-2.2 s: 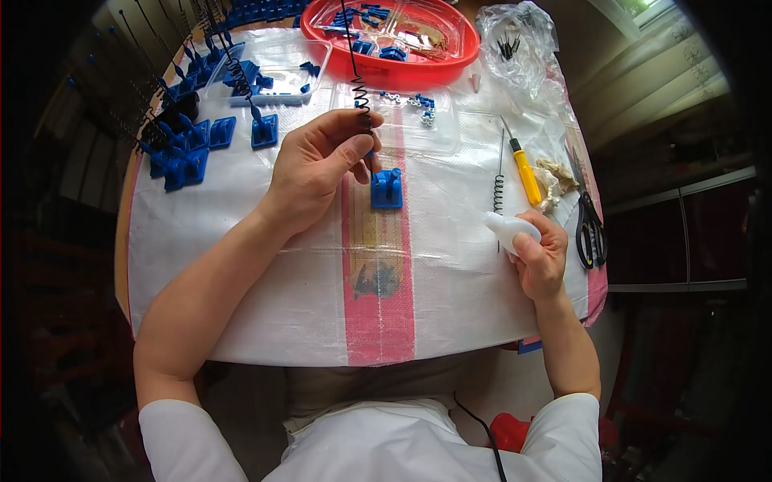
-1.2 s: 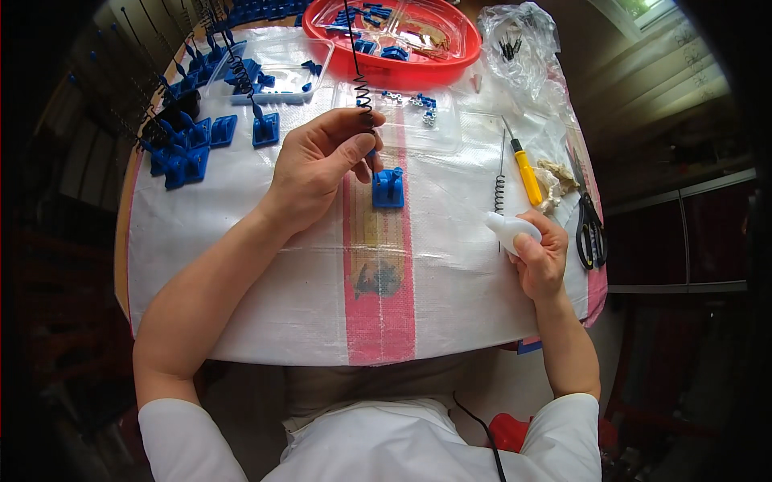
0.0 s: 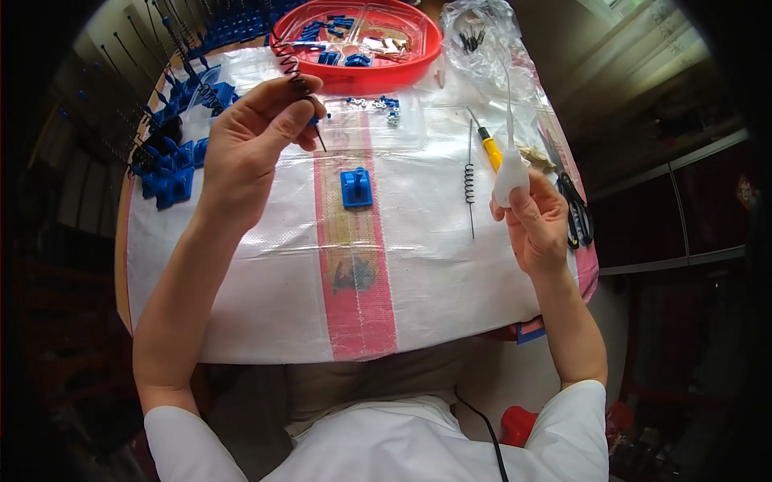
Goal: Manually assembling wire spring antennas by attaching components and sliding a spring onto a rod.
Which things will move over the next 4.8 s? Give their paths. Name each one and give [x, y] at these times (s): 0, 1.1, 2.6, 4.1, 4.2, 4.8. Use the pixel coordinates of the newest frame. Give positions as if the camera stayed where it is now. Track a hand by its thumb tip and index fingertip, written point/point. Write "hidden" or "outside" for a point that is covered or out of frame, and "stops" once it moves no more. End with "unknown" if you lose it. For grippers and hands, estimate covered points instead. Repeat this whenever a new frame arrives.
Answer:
black coiled antenna with blue tip: [287, 63] [354, 109] [362, 118] [364, 121] stops
white glue bottle: [511, 177] [449, 120] stops
left hand: [304, 107]/[319, 86] [357, 147]/[368, 122] [362, 151]/[374, 129] [362, 151]/[373, 132] stops
right hand: [519, 192]/[504, 167] [442, 130]/[456, 124] [440, 131]/[455, 119] [438, 132]/[456, 125] [437, 133]/[456, 124] [453, 128]/[473, 103]

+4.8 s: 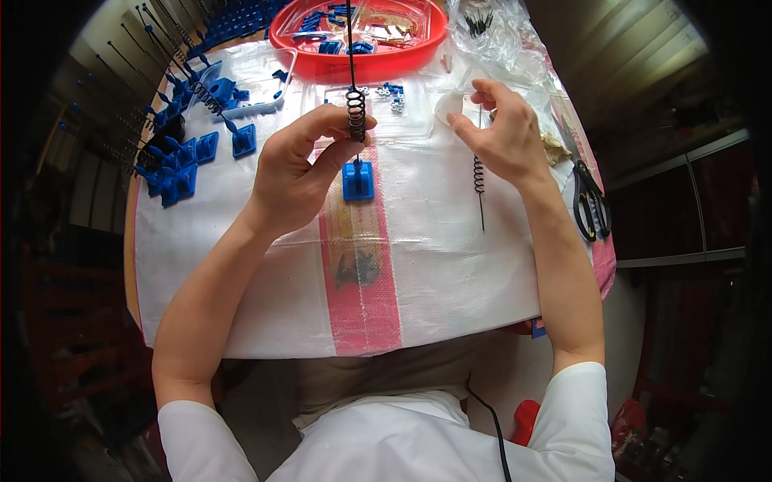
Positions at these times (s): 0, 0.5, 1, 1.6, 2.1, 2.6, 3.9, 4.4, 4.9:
right hand: [458, 114]/[479, 88] [388, 181]/[390, 141] [360, 182]/[358, 162] [361, 177]/[359, 164] unknown

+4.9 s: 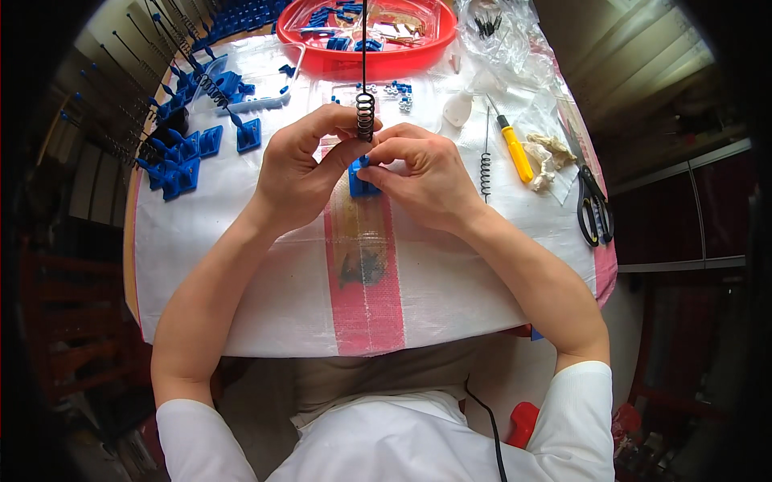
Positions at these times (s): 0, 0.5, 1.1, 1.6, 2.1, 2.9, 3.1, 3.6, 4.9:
black coiled wire rod: [486, 174] [486, 174] [486, 174] [486, 174] [486, 174] [486, 174] [486, 174] hidden [529, 197]
right hand: [367, 173]/[366, 160] [369, 172]/[367, 160] [368, 173]/[365, 161] [372, 172]/[366, 159] [370, 172]/[367, 160] [374, 177]/[377, 151] [381, 133]/[390, 98] [364, 120]/[365, 105] [509, 184]/[516, 175]

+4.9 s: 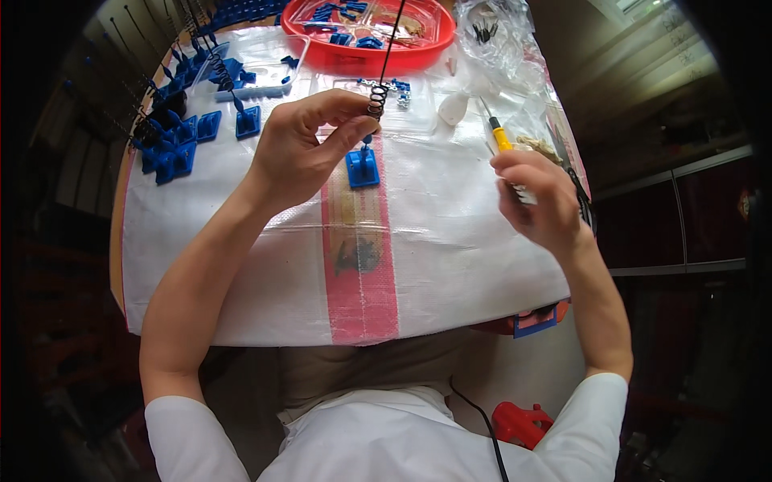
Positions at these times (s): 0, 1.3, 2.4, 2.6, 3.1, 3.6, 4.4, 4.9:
black coiled wire rod: [521, 190] [485, 174] [483, 175] [483, 175] [491, 171] [486, 170] [488, 169] [485, 164]
right hand: [502, 178]/[510, 169] [426, 168]/[438, 151] [426, 170]/[435, 154] [426, 170]/[434, 154] [432, 167]/[442, 148] [430, 166]/[439, 150] [429, 165]/[440, 149] [428, 158]/[439, 145]

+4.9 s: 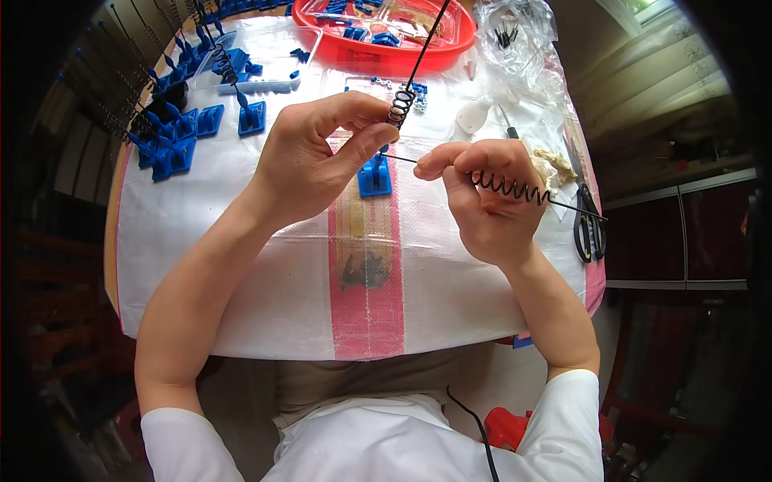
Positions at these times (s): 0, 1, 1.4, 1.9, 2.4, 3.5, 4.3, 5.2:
black coiled wire rod: [510, 187] [498, 227] [492, 224] [483, 235] [485, 241] [514, 161] [521, 165] [517, 169]
right hand: [447, 172]/[461, 161] [437, 197]/[447, 188] [431, 202]/[440, 190] [427, 200]/[433, 195] [432, 202]/[438, 201] [463, 153]/[471, 140] [467, 155]/[478, 143] [462, 161]/[473, 145]

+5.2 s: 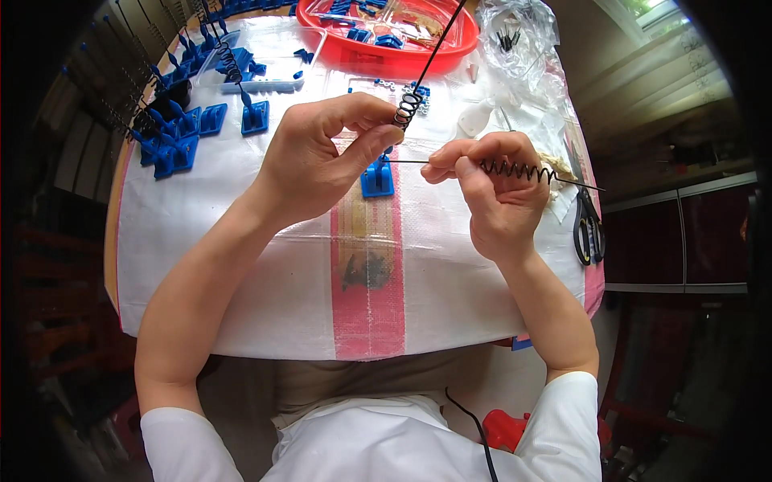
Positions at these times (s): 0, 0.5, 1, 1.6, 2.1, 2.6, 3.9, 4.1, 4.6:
black coiled antenna with blue tip: [408, 108] [408, 108] [407, 109] [398, 109] [392, 109] [395, 111] [407, 112] stops
black coiled wire rod: [519, 171] [527, 173] [536, 174] [528, 197] [496, 186] [484, 235] [484, 235] [484, 235] hidden

